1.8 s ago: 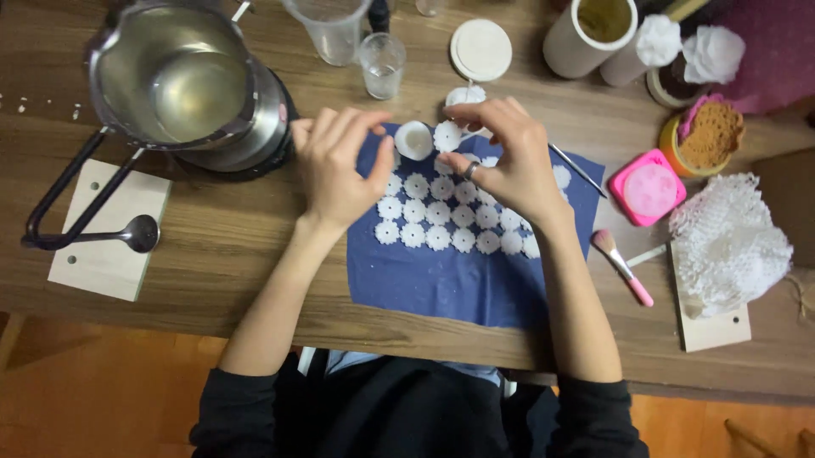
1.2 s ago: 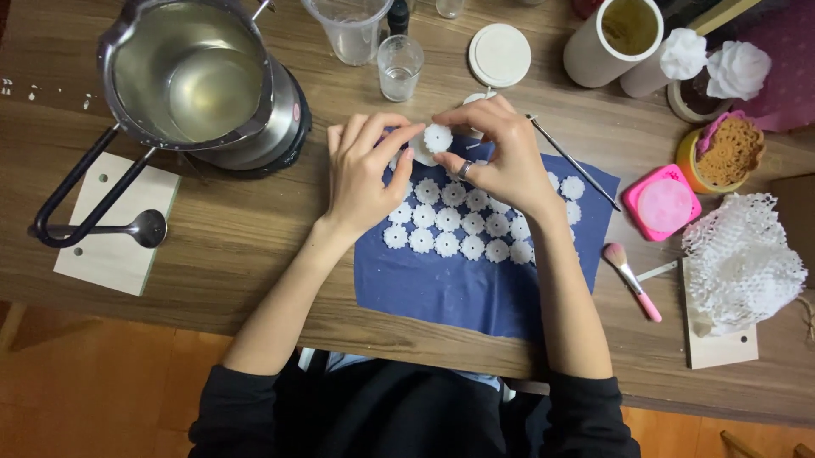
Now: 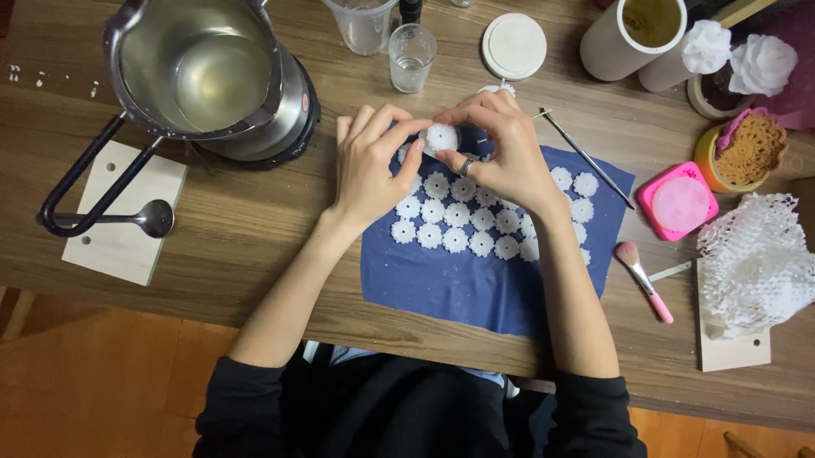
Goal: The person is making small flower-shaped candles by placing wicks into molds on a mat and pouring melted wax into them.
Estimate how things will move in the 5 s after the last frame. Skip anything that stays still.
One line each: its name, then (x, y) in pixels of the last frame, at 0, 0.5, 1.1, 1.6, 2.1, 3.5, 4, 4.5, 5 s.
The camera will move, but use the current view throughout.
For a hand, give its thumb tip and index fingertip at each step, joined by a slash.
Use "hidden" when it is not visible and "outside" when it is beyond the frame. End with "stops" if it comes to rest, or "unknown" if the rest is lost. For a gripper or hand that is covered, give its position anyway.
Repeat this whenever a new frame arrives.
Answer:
left hand: (422, 140)/(431, 128) (422, 141)/(431, 127) (424, 139)/(429, 124) (427, 142)/(432, 123) (433, 147)/(431, 124) (433, 147)/(432, 120) (442, 155)/(433, 119) stops
right hand: (434, 154)/(439, 123) (433, 155)/(438, 121) (464, 135)/(455, 122) (454, 136)/(446, 127) (445, 152)/(446, 120) (470, 142)/(447, 136) (465, 145)/(440, 135) (469, 146)/(441, 138) (473, 146)/(442, 138)

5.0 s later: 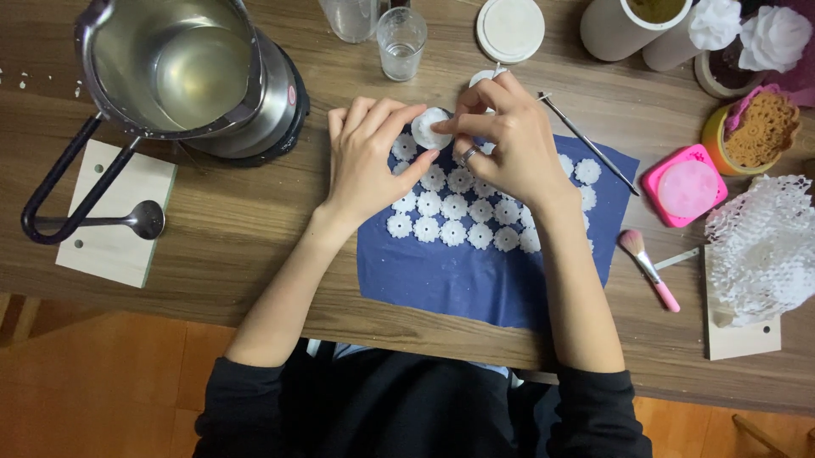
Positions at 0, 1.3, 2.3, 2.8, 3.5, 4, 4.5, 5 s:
thin white candle wick: hidden hidden (510, 118) (502, 111) (449, 106) (457, 102) (472, 96) (473, 100)
left hand: (437, 148)/(426, 110) (438, 151)/(433, 113) (441, 156)/(441, 114) (438, 151)/(438, 117) (428, 133)/(424, 139) (434, 137)/(425, 148) (425, 136)/(424, 142) (425, 133)/(424, 134)
right hand: (467, 136)/(434, 128) (463, 137)/(437, 129) (523, 116)/(514, 112) (495, 122)/(497, 120) (437, 123)/(441, 116) (440, 119)/(449, 126) (456, 107)/(466, 117) (456, 105)/(463, 117)

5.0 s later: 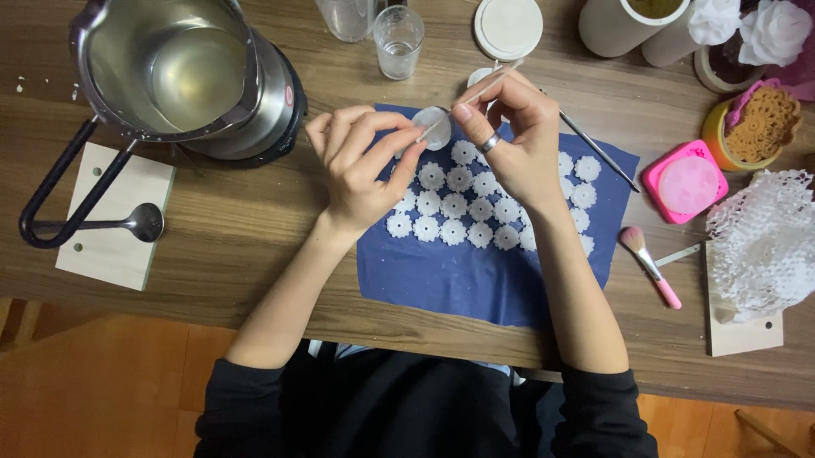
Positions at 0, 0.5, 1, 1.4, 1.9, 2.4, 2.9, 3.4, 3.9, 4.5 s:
thin white candle wick: (470, 99) (474, 93) (467, 99) (475, 97) (459, 111) (450, 143) (444, 172) (447, 175) (475, 135) (471, 140)
left hand: (423, 133)/(421, 134) (436, 137)/(422, 108) (432, 139)/(424, 119) (419, 133)/(422, 129) (405, 125)/(405, 129) (395, 124)/(399, 123) (396, 133)/(401, 135) (395, 143)/(396, 149) (415, 142)/(420, 138) (412, 150)/(416, 154)
right hand: (454, 104)/(460, 116) (461, 99)/(471, 113) (455, 104)/(466, 115) (459, 102)/(467, 116) (448, 114)/(451, 122) (425, 131)/(431, 136) (409, 137)/(407, 137) (407, 145)/(404, 147) (426, 136)/(430, 141) (420, 148)/(420, 146)

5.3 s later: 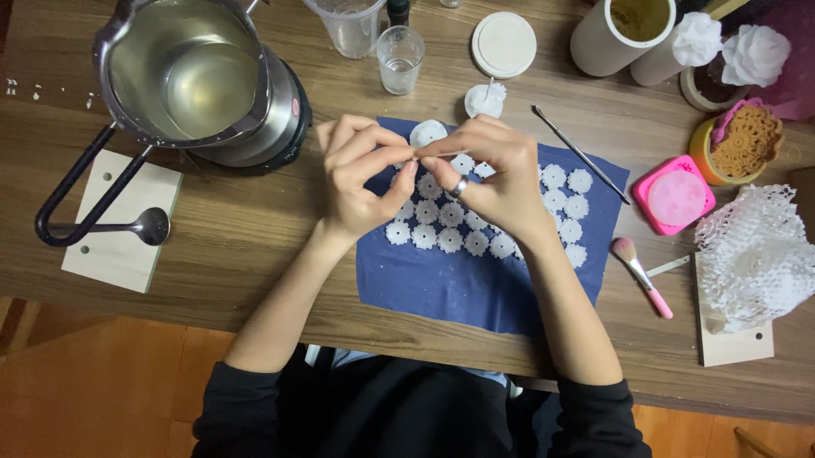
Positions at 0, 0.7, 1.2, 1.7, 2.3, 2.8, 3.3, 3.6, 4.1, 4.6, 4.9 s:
thin white candle wick: (466, 151) (470, 151) (469, 152) (468, 134) (464, 113) (454, 123) (442, 127) (440, 126) stops
left hand: (417, 161)/(423, 159) (418, 165)/(416, 168) (417, 167)/(417, 168) (416, 157)/(418, 166) (426, 149)/(425, 127) (426, 153)/(426, 139) (427, 155)/(425, 140) (426, 155)/(426, 132) (425, 151)/(422, 119) stops
right hand: (422, 156)/(420, 156) (423, 159)/(421, 159) (423, 160)/(420, 159) (430, 147)/(431, 151) (442, 123)/(449, 124) (437, 126)/(447, 129) (439, 129)/(444, 133) (440, 130)/(444, 133) (429, 123)/(442, 122) stops

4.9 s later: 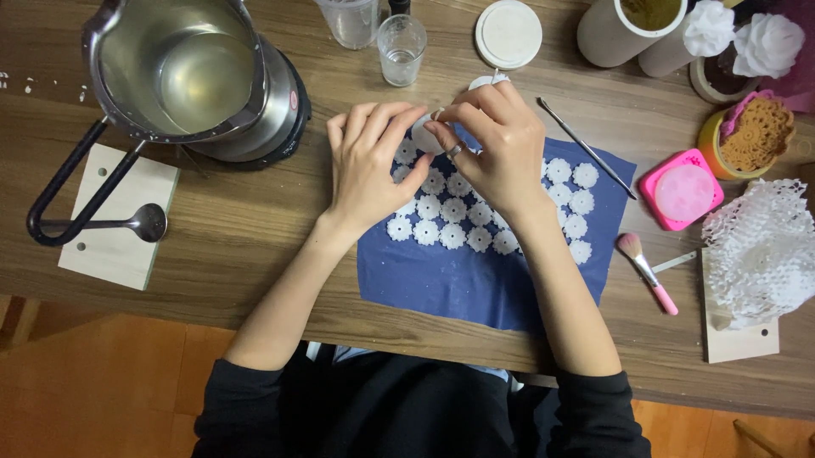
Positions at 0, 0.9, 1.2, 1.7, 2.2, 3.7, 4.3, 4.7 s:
left hand: (428, 152)/(426, 110) (431, 156)/(428, 113) (434, 151)/(428, 117) (437, 149)/(431, 121) (441, 143)/(435, 116) (435, 136)/(436, 107) stops

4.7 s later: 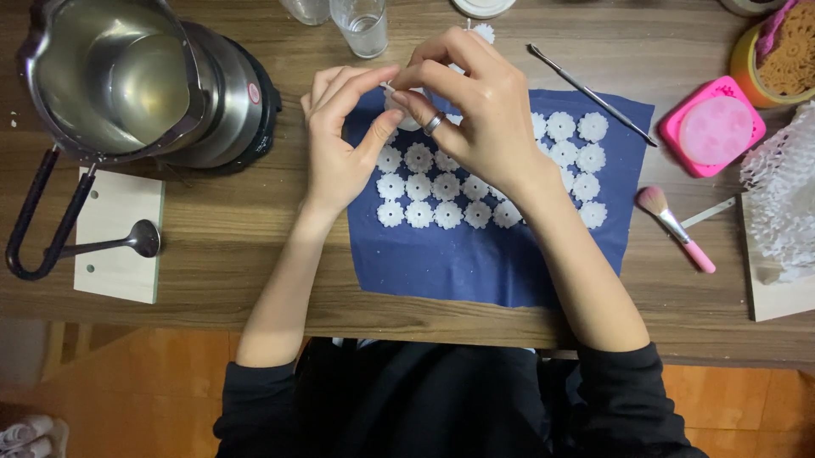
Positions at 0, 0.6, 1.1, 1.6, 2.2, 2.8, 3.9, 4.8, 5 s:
white wax flower: (400, 104) (398, 100) (393, 92) (413, 75) (413, 76) (414, 74) (404, 95) (405, 105) (406, 106)
thin white candle wick: (390, 90) (393, 86) (391, 78) (430, 47) (437, 39) (429, 49) (406, 71) (407, 80) (407, 82)
left hand: (403, 108)/(398, 73) (404, 110)/(393, 74) (397, 104)/(387, 70) (388, 100)/(377, 48) (398, 107)/(402, 110) (400, 107)/(403, 115) (386, 104)/(396, 72) (422, 123)/(398, 82) (420, 119)/(399, 87)
right hand: (399, 86)/(405, 88) (399, 84)/(399, 90) (392, 88)/(393, 82) (419, 61)/(418, 61) (421, 63)/(424, 65) (423, 59)/(422, 64) (400, 80)/(408, 87) (403, 86)/(406, 91) (405, 86)/(408, 92)

